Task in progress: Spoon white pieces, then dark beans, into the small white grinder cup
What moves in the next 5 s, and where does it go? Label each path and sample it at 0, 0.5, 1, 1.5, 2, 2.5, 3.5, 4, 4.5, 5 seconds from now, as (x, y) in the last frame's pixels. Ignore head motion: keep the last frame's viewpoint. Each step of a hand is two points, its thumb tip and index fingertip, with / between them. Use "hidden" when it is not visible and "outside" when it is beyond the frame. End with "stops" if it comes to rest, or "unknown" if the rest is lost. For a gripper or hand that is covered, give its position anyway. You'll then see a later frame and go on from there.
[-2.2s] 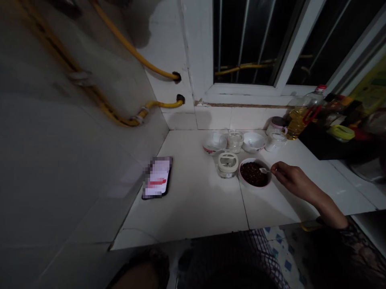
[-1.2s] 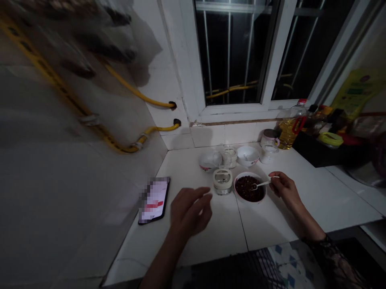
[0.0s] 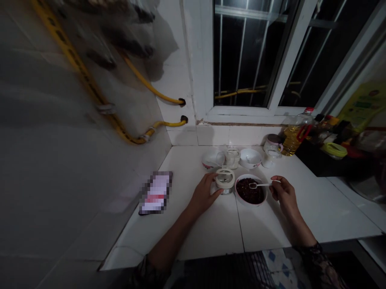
small white plastic spoon: (261, 185) (244, 172) (260, 169) (260, 179) (257, 181) (257, 181) (262, 169) (240, 172) (254, 182) (258, 181)
left hand: (221, 188)/(219, 176) (223, 189)/(220, 176) (223, 190)/(223, 178) (220, 185)/(221, 176) (216, 180)/(219, 175) stops
right hand: (271, 180)/(272, 180) (254, 169)/(253, 168) (269, 167)/(271, 166) (269, 175)/(269, 172) (263, 177)/(262, 175) (265, 177)/(265, 174) (263, 171)/(264, 168) (250, 173)/(246, 170) (259, 178)/(257, 176) (265, 175)/(266, 173)

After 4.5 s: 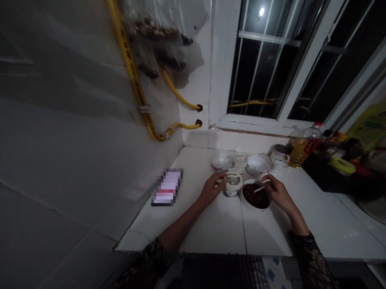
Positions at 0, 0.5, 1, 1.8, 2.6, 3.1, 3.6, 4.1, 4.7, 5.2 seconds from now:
small white plastic spoon: (261, 188) (264, 187) (263, 188) (244, 179) (258, 185) (260, 183) (259, 183) (259, 183) (243, 180) (254, 186)
left hand: (227, 181)/(227, 177) (226, 181)/(227, 177) (226, 181)/(228, 177) (227, 181)/(229, 177) (227, 181)/(228, 177) (227, 181)/(228, 177) (227, 181)/(229, 183) (226, 181)/(228, 185) (226, 181)/(226, 179) (226, 181)/(226, 180)
right hand: (266, 184)/(263, 182) (272, 182)/(272, 181) (271, 183)/(271, 181) (251, 177)/(250, 175) (263, 180)/(261, 179) (267, 178)/(267, 177) (267, 178)/(266, 177) (266, 177)/(266, 176) (252, 178)/(251, 178) (259, 182)/(256, 181)

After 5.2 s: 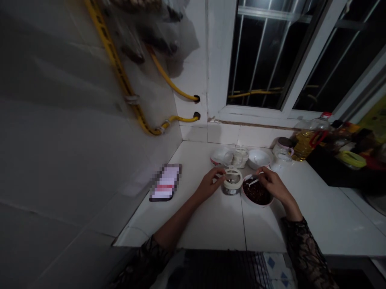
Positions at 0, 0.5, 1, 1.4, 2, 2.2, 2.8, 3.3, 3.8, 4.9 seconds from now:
small white plastic spoon: (255, 181) (258, 180) (257, 183) (260, 182) (254, 171) (242, 176) (258, 182) (257, 182) (257, 181) (244, 174)
left hand: (225, 176)/(225, 175) (226, 176)/(225, 174) (225, 176)/(225, 175) (225, 177)/(225, 175) (227, 181)/(226, 176) (228, 182)/(227, 177) (227, 184)/(227, 178) stops
right hand: (260, 177)/(258, 176) (266, 174)/(265, 171) (261, 177)/(261, 177) (267, 175)/(267, 173) (264, 167)/(265, 166) (250, 174)/(250, 174) (262, 173)/(263, 178) (260, 173)/(261, 178) (261, 173)/(262, 179) (255, 174)/(252, 175)

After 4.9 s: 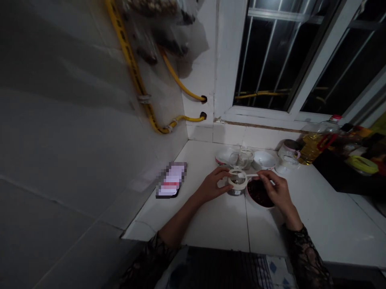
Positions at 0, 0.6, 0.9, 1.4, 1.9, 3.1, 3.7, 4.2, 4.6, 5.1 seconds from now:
small white plastic spoon: (249, 175) (259, 182) (260, 183) (261, 181) (262, 180) (261, 184) (264, 182) (263, 183) (264, 179) (250, 176)
right hand: (261, 175)/(257, 176) (265, 175)/(265, 182) (265, 175)/(266, 181) (269, 175)/(269, 177) (270, 174)/(270, 176) (267, 177)/(267, 183) (271, 176)/(270, 180) (269, 176)/(269, 181) (273, 173)/(272, 175) (262, 176)/(258, 177)

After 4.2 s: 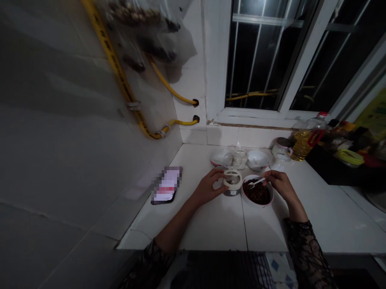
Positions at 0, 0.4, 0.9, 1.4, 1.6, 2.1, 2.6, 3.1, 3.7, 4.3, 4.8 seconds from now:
small white plastic spoon: (258, 181) (258, 177) (244, 175) (256, 184) (258, 181) (259, 182) (258, 181) (241, 178) (257, 182) (259, 180) (244, 173)
right hand: (263, 174)/(263, 179) (267, 171)/(266, 173) (255, 174)/(252, 176) (260, 177)/(260, 182) (265, 175)/(264, 177) (265, 175)/(265, 178) (266, 173)/(266, 175) (253, 175)/(249, 177) (261, 175)/(261, 180) (267, 173)/(267, 175) (252, 169)/(250, 172)

